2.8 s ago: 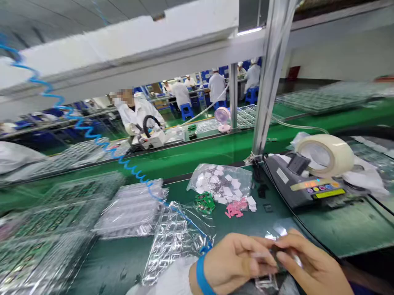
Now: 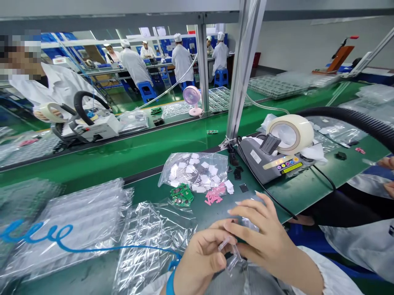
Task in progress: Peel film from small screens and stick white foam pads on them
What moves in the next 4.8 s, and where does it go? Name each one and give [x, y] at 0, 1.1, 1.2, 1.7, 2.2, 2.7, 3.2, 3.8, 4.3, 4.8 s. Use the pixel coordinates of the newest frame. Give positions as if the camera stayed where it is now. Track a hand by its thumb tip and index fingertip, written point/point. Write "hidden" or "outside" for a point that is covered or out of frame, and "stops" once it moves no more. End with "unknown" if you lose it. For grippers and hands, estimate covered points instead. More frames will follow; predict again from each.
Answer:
small dark screen: hidden [234, 246] [236, 248] [235, 242] [232, 236] [221, 227] [230, 236] [242, 201] [220, 233] [219, 227]
clear plastic screen frame: [230, 254] [230, 286] [233, 287] [234, 281] [231, 272] [206, 245] [223, 253] [221, 230] [220, 233] [219, 227]
left hand: [228, 258]/[236, 244] outside/[241, 273] outside/[242, 273] outside/[244, 268] outside/[241, 258] [196, 240]/[217, 234] [216, 249]/[230, 244] [215, 234]/[221, 218] [225, 237]/[213, 229] [224, 234]/[213, 231]
right hand: [237, 239]/[228, 228] [241, 234]/[243, 242] [241, 234]/[243, 242] [240, 229]/[244, 240] [238, 226]/[238, 235] [248, 216]/[252, 226] [232, 255]/[223, 230] [247, 211]/[246, 202] [228, 238]/[232, 229] [226, 235]/[230, 226]

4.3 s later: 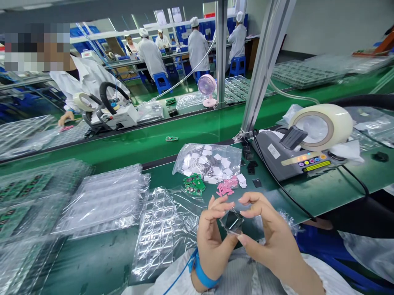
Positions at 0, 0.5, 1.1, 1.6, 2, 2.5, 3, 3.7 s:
small dark screen: [232, 222] [231, 217] [220, 214] [214, 220] [215, 231] [216, 246] [230, 235] [230, 233]
clear plastic screen frame: [232, 222] [231, 217] [220, 214] [214, 220] [215, 230] [216, 246] [230, 235] [230, 233]
left hand: [237, 227]/[226, 218] [236, 224]/[225, 220] [218, 215]/[218, 209] [207, 213]/[221, 207] [207, 224]/[226, 217] [207, 237]/[230, 229] [223, 228]/[239, 226] [225, 223]/[239, 226]
right hand: [241, 228]/[245, 220] [238, 225]/[243, 217] [242, 210]/[242, 199] [234, 192]/[234, 190] [230, 193]/[234, 193] [229, 191]/[231, 191] [242, 216]/[241, 226] [236, 216]/[237, 223]

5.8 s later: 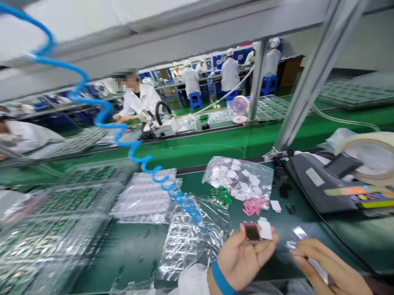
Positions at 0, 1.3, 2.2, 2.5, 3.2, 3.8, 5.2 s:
small dark screen: [252, 233] [269, 245] hidden hidden hidden hidden hidden
clear plastic screen frame: [252, 232] [269, 244] [268, 257] [274, 249] [293, 272] [328, 269] [276, 233]
pink connector strip: [250, 224] [266, 233] hidden hidden hidden hidden [268, 231]
white foam pad: [265, 229] [288, 244] [271, 256] [277, 249] [294, 271] [329, 267] [277, 234]
left hand: [244, 225]/[263, 232] [259, 234]/[273, 238] [269, 245]/[284, 261] [272, 239]/[283, 248] [287, 249]/[313, 265] [344, 284]/[333, 265] [268, 226]/[271, 234]
right hand: [293, 257]/[289, 257] [298, 255]/[286, 247] [282, 276]/[266, 265] [282, 259]/[280, 264] [321, 280]/[303, 236] [339, 286]/[336, 269] [282, 225]/[287, 240]

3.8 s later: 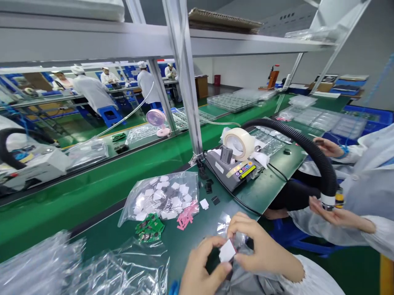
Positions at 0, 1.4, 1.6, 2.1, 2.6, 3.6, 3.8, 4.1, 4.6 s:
clear plastic screen frame: [227, 252] [189, 250] [186, 250] [111, 292] [108, 293] [136, 284] [133, 288] hidden hidden
pink connector strip: hidden [183, 252] [179, 251] [113, 281] hidden hidden hidden hidden hidden
white foam pad: [227, 251] [190, 249] [187, 249] [110, 294] [108, 290] [136, 281] [133, 287] hidden hidden
green circuit board: hidden hidden hidden hidden hidden [189, 256] [192, 249] [174, 283] outside
left hand: [233, 259]/[230, 245] [181, 248]/[187, 253] [174, 257]/[175, 269] outside [104, 294]/[115, 286] [136, 289]/[133, 271] outside/[120, 276] outside/[129, 259] outside/[109, 264]
right hand: [234, 261]/[230, 249] [192, 238]/[199, 249] [181, 257]/[188, 246] [147, 231]/[150, 224] [140, 240]/[141, 232] [199, 249]/[187, 248] [199, 249]/[195, 248] [179, 291]/[168, 290] outside

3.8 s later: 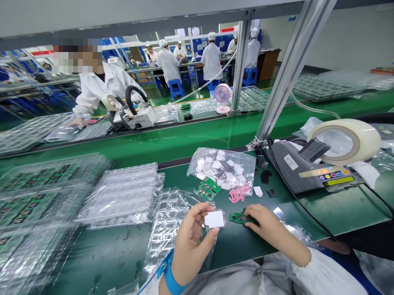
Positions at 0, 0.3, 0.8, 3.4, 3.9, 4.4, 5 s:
green circuit board: [239, 218] [246, 235] [243, 246] [164, 149] stops
small dark screen: hidden hidden hidden hidden hidden [204, 228] [244, 216]
clear plastic screen frame: hidden hidden hidden hidden hidden [206, 226] [256, 220]
left hand: [213, 228]/[208, 207] [246, 245]/[229, 199] [258, 258]/[224, 194] unknown
right hand: [248, 222]/[244, 219] [276, 247]/[264, 240] [273, 252]/[257, 245] [209, 239]/[200, 225] [211, 230]/[207, 222] [201, 238]/[200, 222] [231, 233]/[233, 218]

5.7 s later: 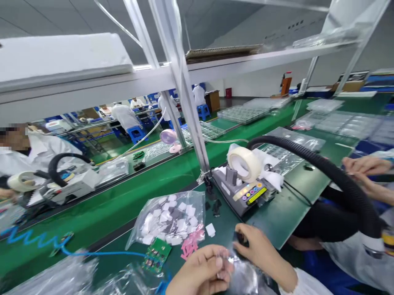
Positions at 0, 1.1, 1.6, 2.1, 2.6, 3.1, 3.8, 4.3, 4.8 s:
small dark screen: [241, 238] hidden hidden outside outside [184, 294] [181, 294] outside outside
clear plastic screen frame: [227, 264] hidden hidden outside outside outside outside outside outside
left hand: [226, 257]/[230, 256] [389, 248]/outside unknown
right hand: [240, 243]/[237, 235] [331, 217]/[327, 210] unknown

